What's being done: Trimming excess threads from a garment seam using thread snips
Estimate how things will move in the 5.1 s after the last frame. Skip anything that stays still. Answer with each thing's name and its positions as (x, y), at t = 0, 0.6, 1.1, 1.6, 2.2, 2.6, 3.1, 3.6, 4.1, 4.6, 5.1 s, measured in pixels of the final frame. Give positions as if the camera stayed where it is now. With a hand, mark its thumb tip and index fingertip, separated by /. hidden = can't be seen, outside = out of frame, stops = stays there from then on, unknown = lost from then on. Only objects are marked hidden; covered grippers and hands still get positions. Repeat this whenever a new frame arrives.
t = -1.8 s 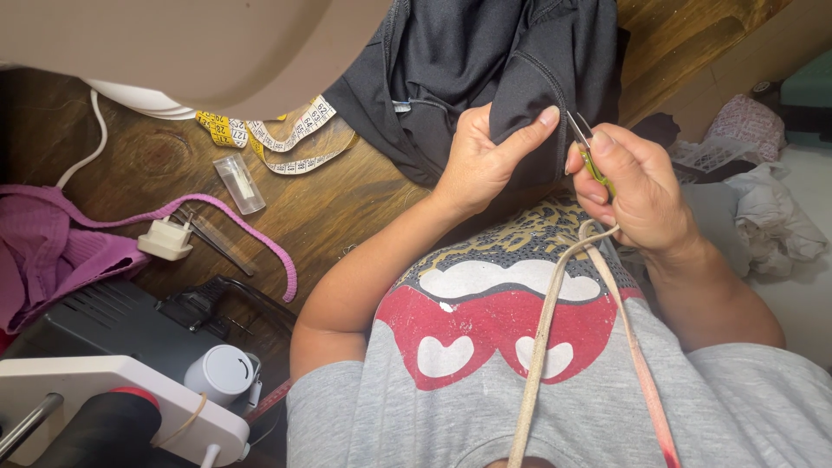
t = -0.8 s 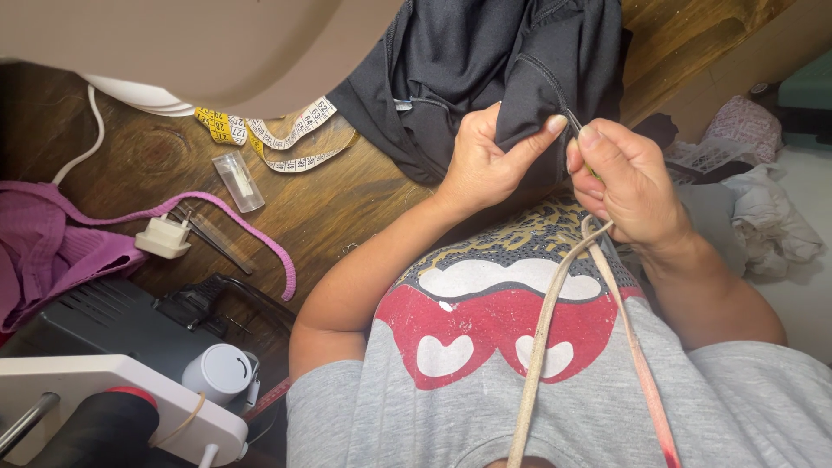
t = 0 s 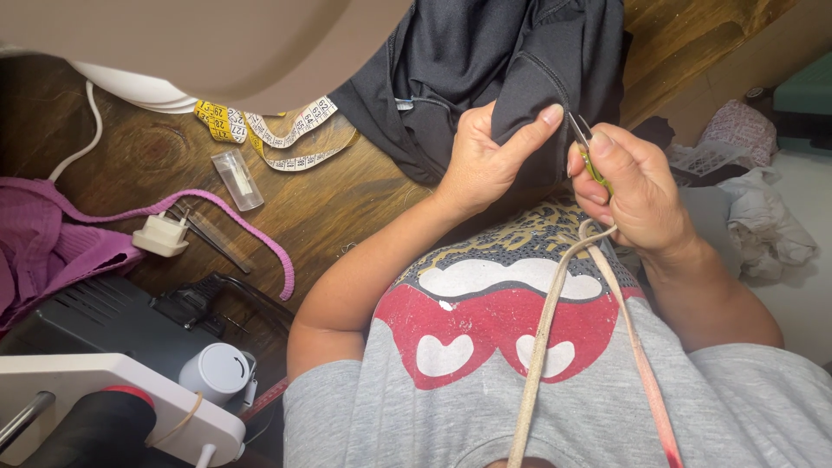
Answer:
green-handled thread snips: (588, 156) (589, 155) (584, 155) (585, 155) (589, 159) (591, 158) (623, 137) (611, 120) (620, 151) (680, 88) (682, 98)
left hand: (554, 116)/(514, 147) (557, 124)/(522, 151) (555, 129)/(551, 130) (551, 128)/(548, 134) (553, 133)/(549, 133) (560, 130)/(518, 150) (545, 116)/(510, 144) (562, 158)/(548, 142) (563, 146)/(505, 159) (563, 139)/(505, 157) (555, 139)/(525, 151)
right hand: (596, 136)/(575, 169) (597, 130)/(575, 165) (589, 133)/(566, 169) (595, 132)/(566, 165) (600, 134)/(572, 171) (601, 131)/(578, 170) (601, 142)/(606, 150) (564, 117)/(574, 128) (599, 128)/(606, 145) (607, 96)/(651, 90) (611, 123)/(627, 87)

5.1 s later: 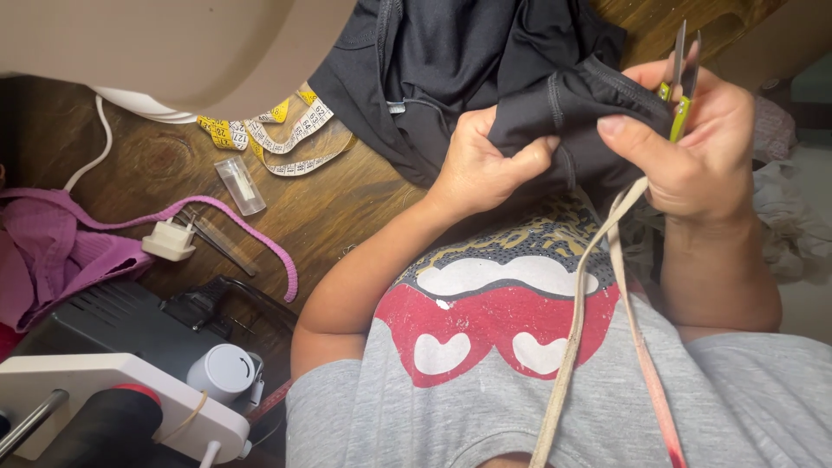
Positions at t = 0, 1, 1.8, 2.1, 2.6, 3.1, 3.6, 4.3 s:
green-handled thread snips: (677, 95) (658, 96) (601, 183) (598, 181) (590, 182) (583, 174) (588, 180) (590, 175)
left hand: (551, 139)/(521, 151) (557, 151)/(553, 131) (555, 150)/(523, 141) (556, 150)/(511, 147) (562, 153)/(499, 157) (561, 148)/(520, 152) (563, 153)/(510, 159) (558, 138)/(510, 157)
right hand: (607, 121)/(622, 85) (608, 80)/(632, 104) (589, 187)/(580, 179) (585, 182)/(573, 176) (617, 172)/(571, 185) (594, 152)/(572, 196) (604, 154)/(576, 199) (604, 153)/(579, 192)

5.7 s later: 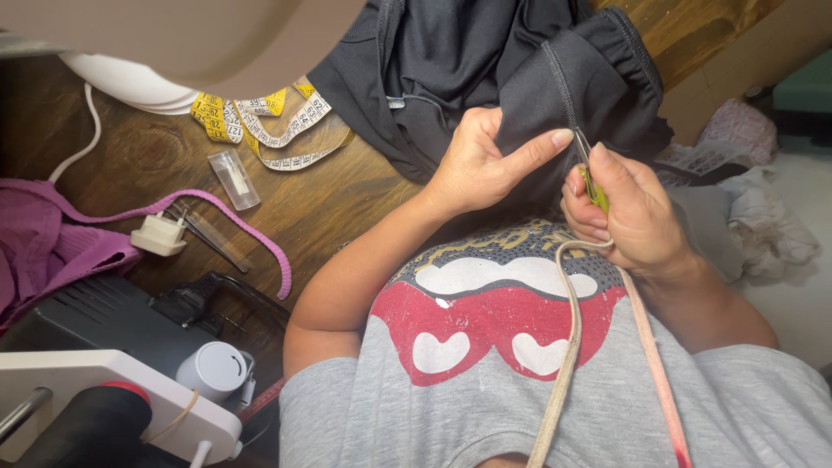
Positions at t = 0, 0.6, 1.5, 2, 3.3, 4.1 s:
green-handled thread snips: (589, 175) (593, 172) (588, 180) (586, 174) (581, 174) (594, 195)
left hand: (564, 137)/(525, 156) (557, 141)/(557, 147) (548, 131)/(550, 148) (550, 133)/(550, 149) (560, 130)/(556, 141) (576, 162)/(555, 182)
right hand: (597, 146)/(576, 192) (600, 141)/(577, 189) (603, 151)/(570, 196) (597, 140)/(569, 189) (593, 149)/(568, 193) (608, 171)/(581, 209)

